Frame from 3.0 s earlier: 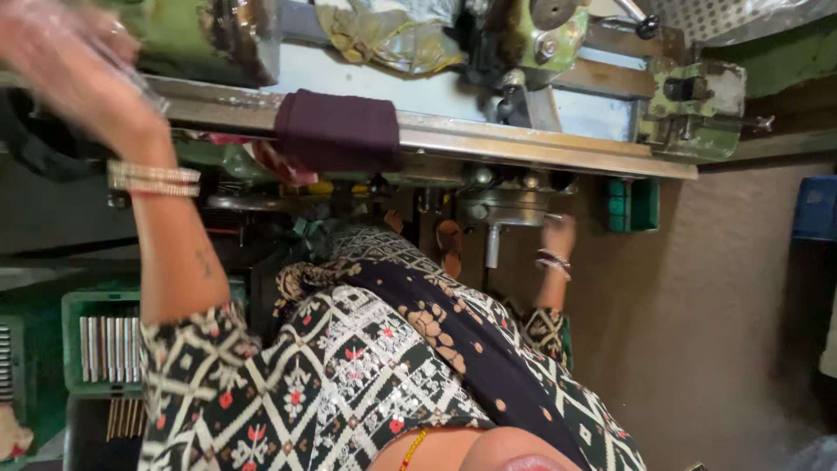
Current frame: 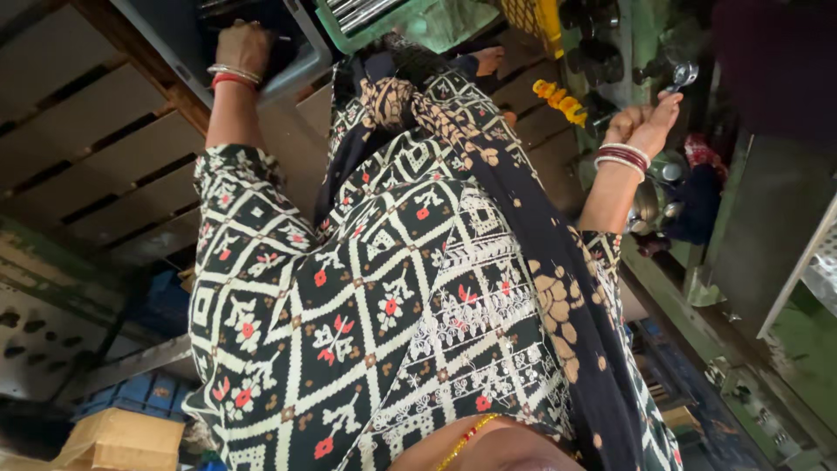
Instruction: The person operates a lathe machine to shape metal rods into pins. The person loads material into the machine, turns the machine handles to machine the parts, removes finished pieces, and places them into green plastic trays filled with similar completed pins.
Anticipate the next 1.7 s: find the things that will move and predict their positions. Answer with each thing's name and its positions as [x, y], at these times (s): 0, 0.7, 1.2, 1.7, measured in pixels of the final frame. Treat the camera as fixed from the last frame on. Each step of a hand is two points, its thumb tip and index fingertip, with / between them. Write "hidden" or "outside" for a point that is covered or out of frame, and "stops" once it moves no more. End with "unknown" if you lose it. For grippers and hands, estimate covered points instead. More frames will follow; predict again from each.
shiny metal pin: [268, 35] [426, 4] outside outside
right hand: [694, 83]/[674, 81] [682, 55]/[664, 59] outside outside

